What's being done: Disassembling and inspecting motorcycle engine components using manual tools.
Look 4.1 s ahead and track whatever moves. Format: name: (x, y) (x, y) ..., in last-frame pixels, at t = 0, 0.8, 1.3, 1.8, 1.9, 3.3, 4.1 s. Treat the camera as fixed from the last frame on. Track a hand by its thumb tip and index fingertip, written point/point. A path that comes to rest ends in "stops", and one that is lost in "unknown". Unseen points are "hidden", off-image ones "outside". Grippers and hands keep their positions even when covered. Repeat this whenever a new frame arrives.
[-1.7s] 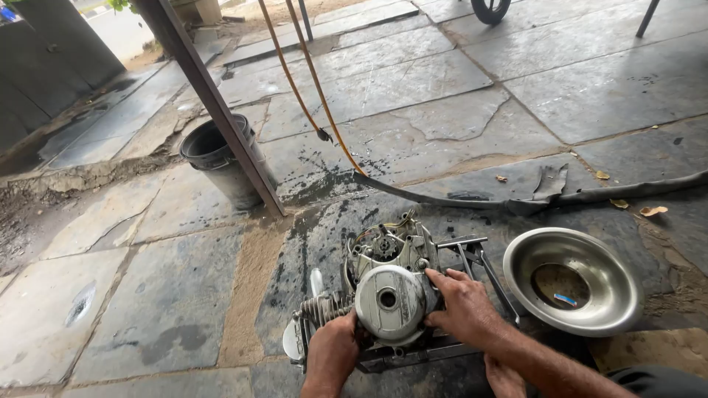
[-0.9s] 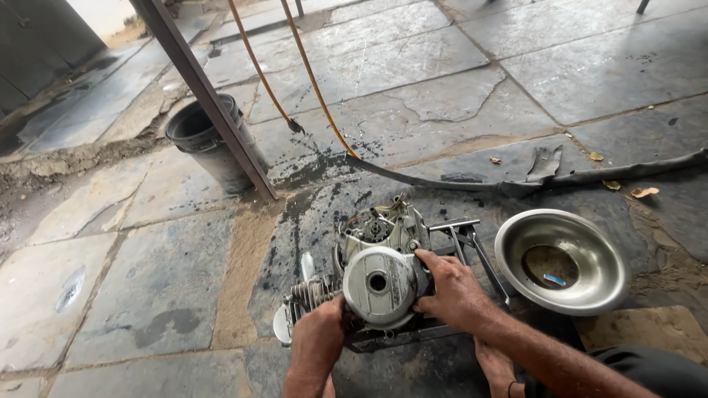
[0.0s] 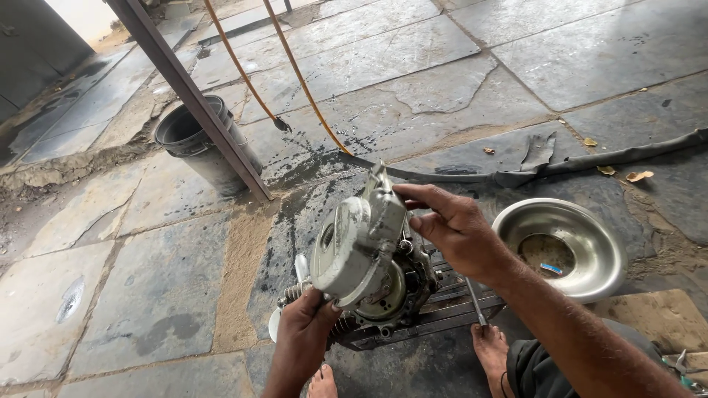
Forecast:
silver engine side cover: (354, 245) (347, 276) (358, 273) (358, 274) (358, 274) (303, 295) (311, 295)
left hand: (340, 301)/(344, 285) (287, 291)/(305, 318) (298, 275)/(313, 301) (302, 272)/(320, 290) (302, 272)/(319, 292) (274, 290)/(279, 312) (276, 285)/(275, 303)
right hand: (406, 222)/(393, 189) (405, 256)/(385, 232) (416, 259)/(399, 229) (406, 255)/(405, 235) (407, 255)/(406, 239) (330, 272)/(333, 281) (361, 325)/(365, 250)

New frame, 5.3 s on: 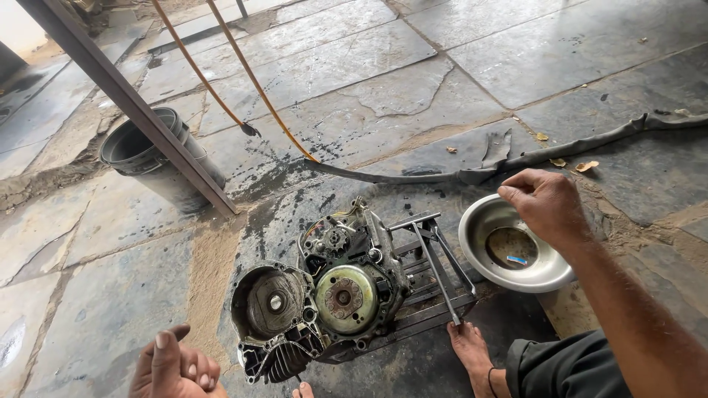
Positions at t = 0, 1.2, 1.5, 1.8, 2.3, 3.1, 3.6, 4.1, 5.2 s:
T-handle socket wrench: (434, 265) (426, 252) (432, 234) (429, 156) (381, 170) (328, 218) (336, 222) (338, 220) (334, 225)
left hand: (160, 335)/(181, 339) (144, 341)/(169, 339) (143, 341)/(167, 338) (153, 335)/(178, 330) (182, 273)/(196, 272) (255, 279)/(268, 280) (253, 275)/(267, 276) (248, 274)/(266, 275) (247, 277)/(265, 279)
right hand: (504, 189)/(505, 186) (445, 286)/(454, 280) (458, 255)/(466, 255) (465, 197)/(473, 198) (433, 214)/(426, 212) (409, 253)/(382, 226) (412, 253)/(386, 231) (415, 253)/(390, 229) (410, 259)/(383, 233)

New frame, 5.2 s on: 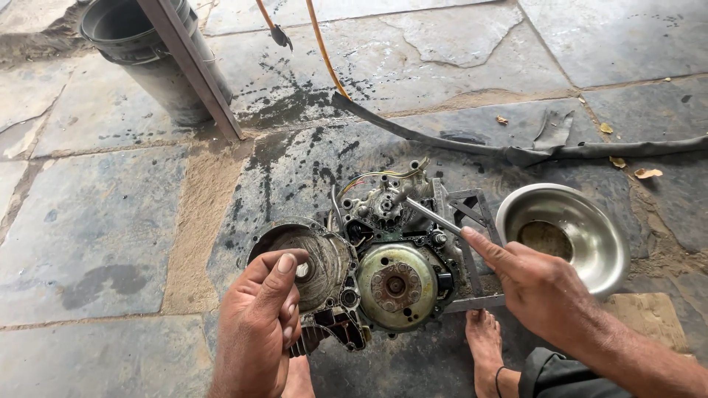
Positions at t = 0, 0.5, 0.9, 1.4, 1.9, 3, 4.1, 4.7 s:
silver engine side cover: (319, 279) (319, 279) (319, 279) (319, 279) (319, 279) (319, 279) (309, 284) (191, 290)
T-handle socket wrench: (435, 217) (448, 209) (449, 206) (448, 208) (437, 219) (467, 198) (471, 204) (483, 204)
left hand: (286, 258)/(304, 259) (285, 258)/(305, 260) (292, 257)/(312, 260) (307, 243)/(324, 246) (354, 215)/(362, 219) (260, 243)/(306, 247) (278, 290)/(261, 296) (154, 304)/(161, 313)
right hand: (492, 270)/(468, 229) (506, 268)/(489, 230) (506, 264)/(489, 228) (504, 266)/(488, 226) (496, 274)/(472, 232) (503, 258)/(499, 215) (508, 256)/(503, 221) (516, 256)/(510, 217)

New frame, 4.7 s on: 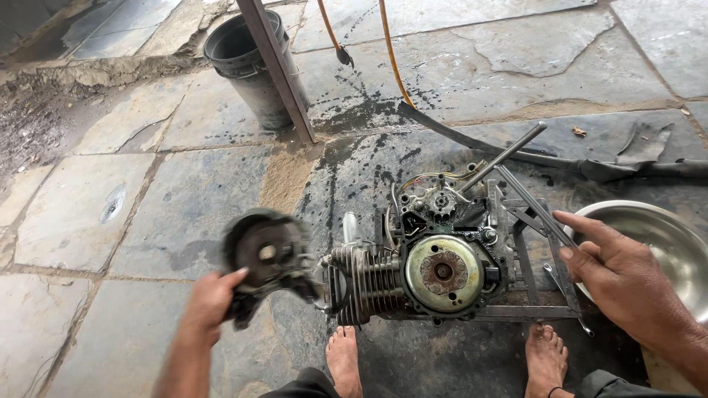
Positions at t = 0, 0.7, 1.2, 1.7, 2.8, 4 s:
silver engine side cover: (269, 263) (291, 333) (291, 326) (282, 350) (316, 338) (316, 338)
left hand: (241, 270)/(245, 279) (383, 355)/(380, 350) (290, 344)/(293, 351) (278, 368)/(279, 381) (270, 370)/(277, 383) (288, 354)/(288, 348)

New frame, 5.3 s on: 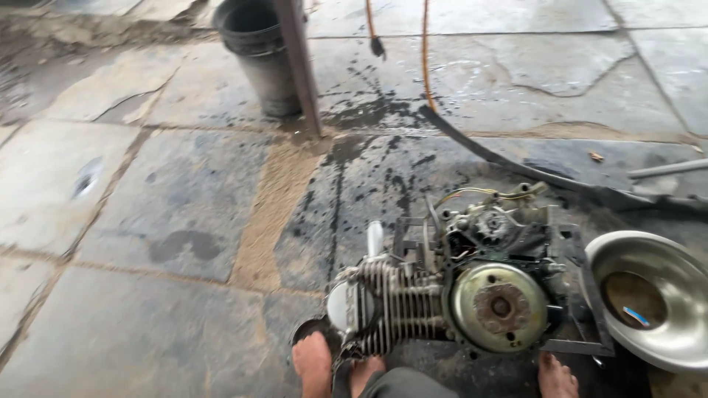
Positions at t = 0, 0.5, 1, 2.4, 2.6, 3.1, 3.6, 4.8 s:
T-handle socket wrench: (669, 169) outside (641, 243) (615, 269) (636, 262) (604, 246) (595, 248) (600, 252)
right hand: (545, 359)/(546, 350) outside (694, 307)/(683, 278) (664, 326)/(658, 276) (679, 326)/(676, 277) (649, 306)/(643, 264) (646, 310)/(636, 265) (659, 312)/(645, 268)

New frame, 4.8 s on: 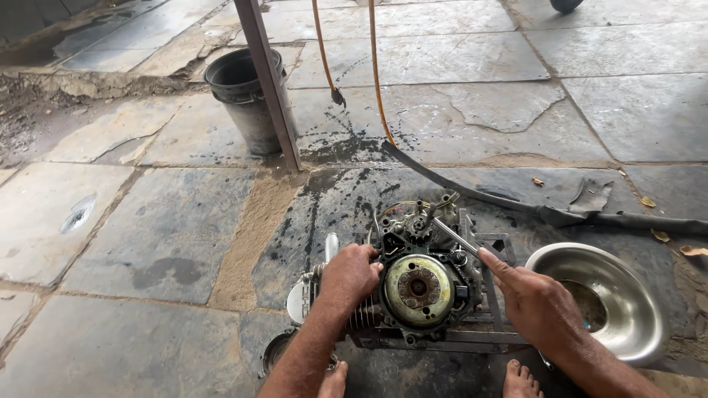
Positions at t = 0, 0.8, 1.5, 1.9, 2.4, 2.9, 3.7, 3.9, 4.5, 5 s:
left hand: (383, 267)/(374, 256) (384, 263)/(375, 253) (409, 241)/(400, 224) (405, 244)/(407, 230) stops

